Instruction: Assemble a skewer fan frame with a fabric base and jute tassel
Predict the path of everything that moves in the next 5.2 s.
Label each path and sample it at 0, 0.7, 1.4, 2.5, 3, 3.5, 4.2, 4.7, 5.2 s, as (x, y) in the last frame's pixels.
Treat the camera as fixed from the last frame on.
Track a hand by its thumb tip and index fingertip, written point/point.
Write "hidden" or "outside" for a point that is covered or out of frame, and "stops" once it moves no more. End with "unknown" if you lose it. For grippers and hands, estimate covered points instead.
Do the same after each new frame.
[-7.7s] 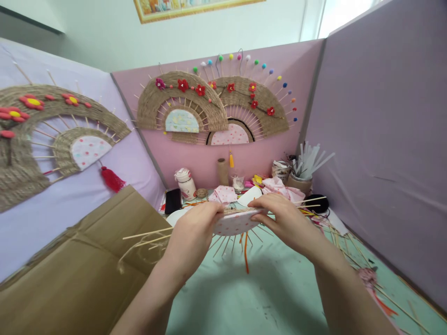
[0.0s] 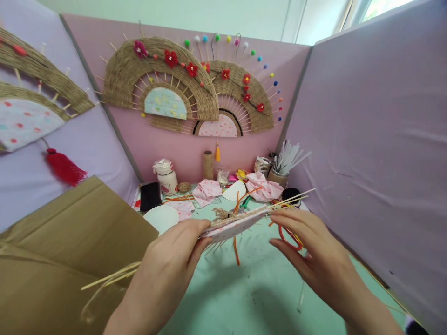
skewer fan frame with dotted fabric base: (230, 226) (225, 228) (225, 231) (224, 231) (224, 230) (224, 231) (224, 232) (237, 241) (238, 241)
jute tassel: (223, 214) (219, 215) (219, 217) (219, 216) (219, 215) (219, 215) (220, 215) (230, 223) (224, 204)
left hand: (207, 238)/(212, 228) (211, 233)/(217, 229) (206, 234)/(215, 234) (208, 231)/(222, 230) (206, 233)/(223, 229) (207, 231)/(223, 228) (216, 240)/(219, 222) (223, 248)/(230, 250) (225, 246)/(226, 254)
right hand: (274, 238)/(269, 216) (239, 224)/(234, 218) (239, 225)/(235, 223) (243, 226)/(230, 226) (243, 225)/(231, 225) (246, 225)/(229, 225) (245, 225)/(232, 223) (228, 212)/(234, 221) (240, 204)/(237, 188)

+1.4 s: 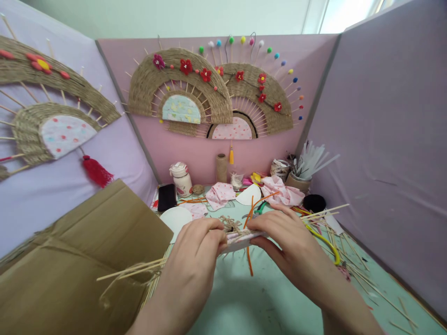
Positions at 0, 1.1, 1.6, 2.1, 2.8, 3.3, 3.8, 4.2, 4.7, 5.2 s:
skewer fan frame with dotted fabric base: (237, 241) (236, 240) (236, 240) (237, 240) (236, 241) (250, 253) (251, 253) (252, 250) (250, 246) (248, 246)
jute tassel: (231, 225) (231, 224) (231, 223) (231, 223) (232, 223) (243, 232) (236, 213) (265, 273) (258, 272) (257, 274)
left hand: (218, 242)/(227, 243) (219, 240)/(234, 240) (217, 242)/(235, 238) (218, 240)/(235, 238) (228, 250)/(230, 231) (235, 259)/(242, 262) (236, 257)/(238, 266) (237, 255)/(238, 258) (237, 256)/(240, 249) (234, 256)/(240, 241)
right hand: (252, 235)/(248, 233) (257, 237)/(243, 236) (257, 236)/(243, 235) (260, 236)/(242, 234) (260, 236)/(245, 233) (240, 220)/(247, 229) (253, 214)/(250, 196) (330, 291)/(308, 277) (267, 244)/(261, 236) (266, 245)/(259, 242)

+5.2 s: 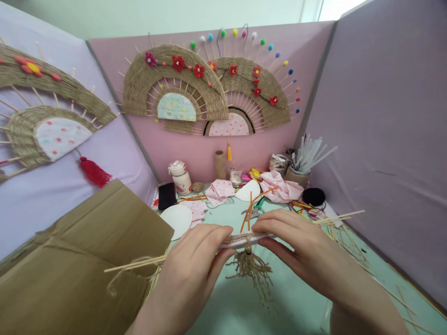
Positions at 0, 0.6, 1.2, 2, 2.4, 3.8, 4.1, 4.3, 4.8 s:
skewer fan frame with dotted fabric base: (242, 240) (241, 241) (245, 239) (245, 237) (248, 232) (263, 253) stops
pink hot glue gun: (332, 261) (332, 261) (332, 261) (332, 261) (332, 261) hidden (381, 285) (365, 281) (358, 284)
jute tassel: (251, 266) (249, 266) (251, 266) (249, 264) (253, 259) (281, 290) stops
left hand: (228, 250)/(234, 235) (225, 249)/(234, 242) (227, 244)/(232, 248) (232, 244)/(232, 248) (231, 241)/(231, 235) (252, 268)/(264, 263) (255, 275)/(265, 266) (256, 272)/(265, 266) (254, 271)/(265, 265)
right hand: (260, 238)/(253, 236) (260, 238)/(248, 239) (264, 236)/(249, 227) (275, 237)/(262, 229) (361, 266)/(355, 260) unknown

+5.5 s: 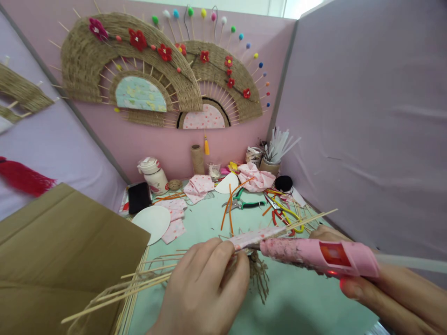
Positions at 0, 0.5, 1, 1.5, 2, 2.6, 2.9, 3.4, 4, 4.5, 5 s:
skewer fan frame with dotted fabric base: (242, 241) (242, 241) (244, 243) (247, 245) (231, 233) (230, 228) (223, 226) (220, 229) (215, 232) (211, 236) (210, 231)
pink hot glue gun: (322, 256) (327, 255) (333, 257) (345, 259) (328, 268) (311, 267) (311, 267) hidden hidden hidden hidden
jute tassel: (258, 273) (259, 272) (260, 273) (264, 278) (245, 257) (240, 256) (230, 253) (225, 254) (223, 257) (223, 259) (221, 256)
left hand: (234, 262)/(243, 255) (233, 262)/(244, 255) (236, 267)/(246, 258) (239, 271)/(248, 261) (219, 251)/(230, 244) (215, 244)/(222, 240) (206, 240)/(213, 232) (201, 239)/(207, 239) (192, 244)/(197, 248) (186, 235)/(192, 242) (189, 234)/(190, 246)
right hand: (334, 298)/(302, 256) (339, 302)/(300, 255) (347, 294)/(310, 249) (380, 291)/(344, 249) (325, 275)/(325, 269) (290, 252)/(287, 233) (240, 221)/(231, 211) (237, 222)/(230, 217) (234, 224)/(228, 220) (234, 228)/(225, 221) (244, 223)/(221, 219)

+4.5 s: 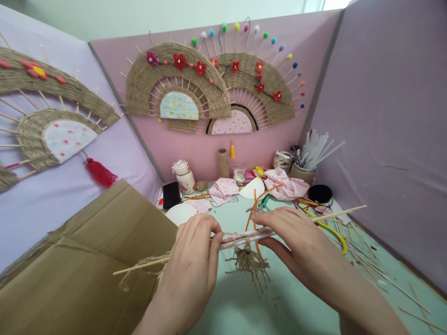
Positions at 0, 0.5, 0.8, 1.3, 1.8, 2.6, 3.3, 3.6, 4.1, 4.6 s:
skewer fan frame with dotted fabric base: (239, 238) (238, 233) (235, 232) (238, 231) (240, 231) (240, 233) (241, 233) (243, 233) (243, 233) (242, 230)
left hand: (216, 234)/(221, 241) (218, 233)/(218, 245) (217, 230)/(220, 236) (226, 238)/(235, 231) (227, 236)/(236, 230) (230, 239)/(234, 233) stops
right hand: (262, 234)/(253, 225) (273, 231)/(249, 223) (279, 230)/(247, 225) (272, 228)/(248, 227) (273, 230)/(250, 230) (267, 231)/(253, 231) (264, 231)/(251, 232) (269, 231)/(257, 228) (271, 232)/(260, 229) (272, 230)/(261, 230)

